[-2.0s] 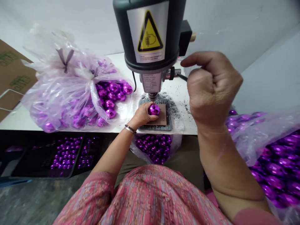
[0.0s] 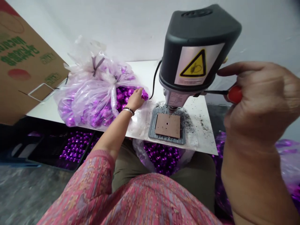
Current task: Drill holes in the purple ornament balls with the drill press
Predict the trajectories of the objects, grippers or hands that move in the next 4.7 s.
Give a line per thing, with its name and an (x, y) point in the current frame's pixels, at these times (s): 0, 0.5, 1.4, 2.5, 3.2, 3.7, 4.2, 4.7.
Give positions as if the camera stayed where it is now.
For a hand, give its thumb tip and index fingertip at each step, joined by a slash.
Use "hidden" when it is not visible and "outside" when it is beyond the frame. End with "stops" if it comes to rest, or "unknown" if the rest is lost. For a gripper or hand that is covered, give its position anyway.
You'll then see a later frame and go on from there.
drill press feed lever with red knob: (228, 93) (228, 94) (224, 95) hidden hidden (211, 96) (211, 110) (212, 112)
shiny purple ornament ball: (144, 95) (148, 113) (147, 125) (174, 121) (175, 122) (173, 122) stops
left hand: (141, 100)/(143, 90) (149, 118)/(149, 105) (147, 127)/(145, 118) (168, 120)/(164, 113) (170, 125)/(170, 116) stops
right hand: (243, 74)/(213, 70) (249, 74)/(212, 77) (245, 78)/(214, 90) unknown

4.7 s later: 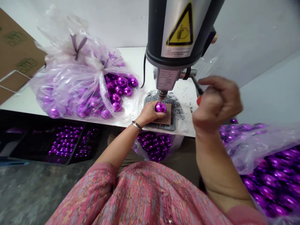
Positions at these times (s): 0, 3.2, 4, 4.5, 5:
drill press feed lever with red knob: (199, 92) (219, 59) (198, 94) (216, 67) (220, 60)
shiny purple ornament ball: hidden (160, 108) (161, 108) (160, 109) (152, 158)
left hand: (163, 114)/(161, 107) (162, 115)/(161, 103) (163, 115)/(162, 104) (164, 115)/(160, 105) (135, 110)/(136, 102)
right hand: (213, 87)/(194, 79) (232, 34)/(211, 27) (200, 98)/(193, 83) (238, 41)/(209, 40) (240, 15)/(208, 30)

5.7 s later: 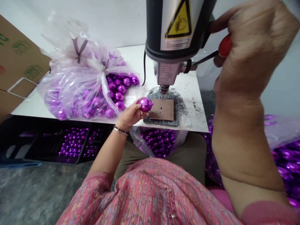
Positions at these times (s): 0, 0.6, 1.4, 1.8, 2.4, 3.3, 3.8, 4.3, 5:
drill press feed lever with red knob: (216, 54) (216, 55) (204, 68) (200, 78) (193, 88) (219, 55) (217, 59) (215, 60) (213, 61)
shiny purple ornament ball: (145, 104) (158, 104) (163, 105) (163, 105) (163, 106) (157, 156) hidden hidden hidden
shiny purple ornament ball: hidden hidden hidden hidden hidden hidden (125, 90) (150, 103) (158, 104)
left hand: (143, 105)/(146, 98) (159, 109)/(159, 99) (164, 111)/(165, 104) (164, 112)/(165, 101) (164, 112)/(164, 101) (143, 106)/(144, 99) (128, 94)/(127, 87) (151, 103)/(152, 97) (160, 109)/(159, 99)
right hand: (243, 9)/(209, 30) (244, 2)/(213, 55) (216, 59)/(198, 52) (204, 86)/(191, 71) (198, 95)/(187, 85) (229, 25)/(205, 24) (234, 35)/(201, 34) (232, 30)/(201, 39) (230, 28)/(206, 44)

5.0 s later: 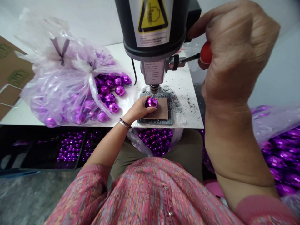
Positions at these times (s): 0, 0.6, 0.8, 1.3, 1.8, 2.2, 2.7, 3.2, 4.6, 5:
drill press feed lever with red knob: (199, 56) (199, 59) (195, 67) (189, 81) (186, 83) (184, 86) (204, 54) (204, 58) (198, 61) (198, 62)
shiny purple ornament ball: (151, 103) (156, 104) (157, 104) (157, 104) (157, 104) (157, 103) (158, 124) hidden hidden hidden
shiny purple ornament ball: (120, 91) (120, 91) (120, 91) (120, 91) (120, 91) (120, 91) (120, 91) hidden (156, 104) (156, 103)
left hand: (154, 108)/(153, 98) (158, 111)/(158, 101) (159, 111)/(158, 101) (159, 111)/(157, 99) (159, 111)/(156, 99) (160, 111)/(156, 100) (160, 133)/(160, 116) unknown
right hand: (214, 18)/(189, 38) (217, 27)/(182, 47) (209, 47)/(182, 53) (193, 85)/(177, 79) (192, 87)/(176, 83) (192, 88)/(175, 85) (221, 14)/(188, 31) (221, 24)/(192, 44) (222, 22)/(185, 53) (218, 27)/(184, 52)

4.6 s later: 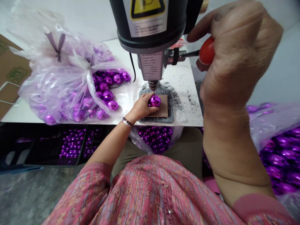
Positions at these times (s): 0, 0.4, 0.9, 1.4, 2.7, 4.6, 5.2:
drill press feed lever with red knob: (199, 53) (199, 54) (193, 70) (189, 76) (204, 48) (200, 52) (199, 52)
shiny purple ornament ball: (112, 105) (112, 105) (112, 105) (112, 105) hidden (151, 99) (156, 100)
left hand: (156, 108)/(155, 93) (161, 105)/(155, 95) (161, 106)/(156, 97) (161, 106)/(156, 98) (127, 105)/(127, 100) (155, 102)/(153, 96) (159, 107)/(155, 95)
right hand: (228, 6)/(185, 44) (222, 12)/(184, 44) (206, 60)/(179, 60) (192, 81)/(175, 72) (222, 0)/(183, 33) unknown

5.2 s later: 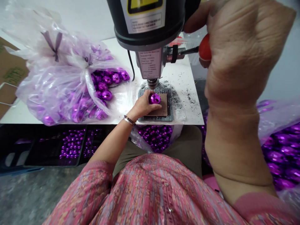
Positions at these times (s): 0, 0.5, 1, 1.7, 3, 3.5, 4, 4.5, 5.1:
drill press feed lever with red knob: (198, 49) (196, 48) (192, 59) (186, 71) (207, 27) (206, 27) (206, 28) (205, 29) (203, 31)
shiny purple ornament ball: (155, 99) (152, 100) (154, 100) (153, 101) (149, 119) hidden hidden hidden hidden
shiny purple ornament ball: (107, 96) (107, 96) (107, 96) (107, 96) (107, 96) (101, 91) (124, 96) (146, 101) (152, 99)
left hand: (158, 106)/(154, 94) (157, 103)/(155, 94) (158, 106)/(156, 95) (160, 105)/(155, 97) (162, 127)/(157, 109) (112, 94)/(113, 87) (127, 102)/(123, 89) (149, 104)/(147, 95) (152, 105)/(151, 93)
right hand: outside/(181, 39) (211, 2)/(183, 46) unknown

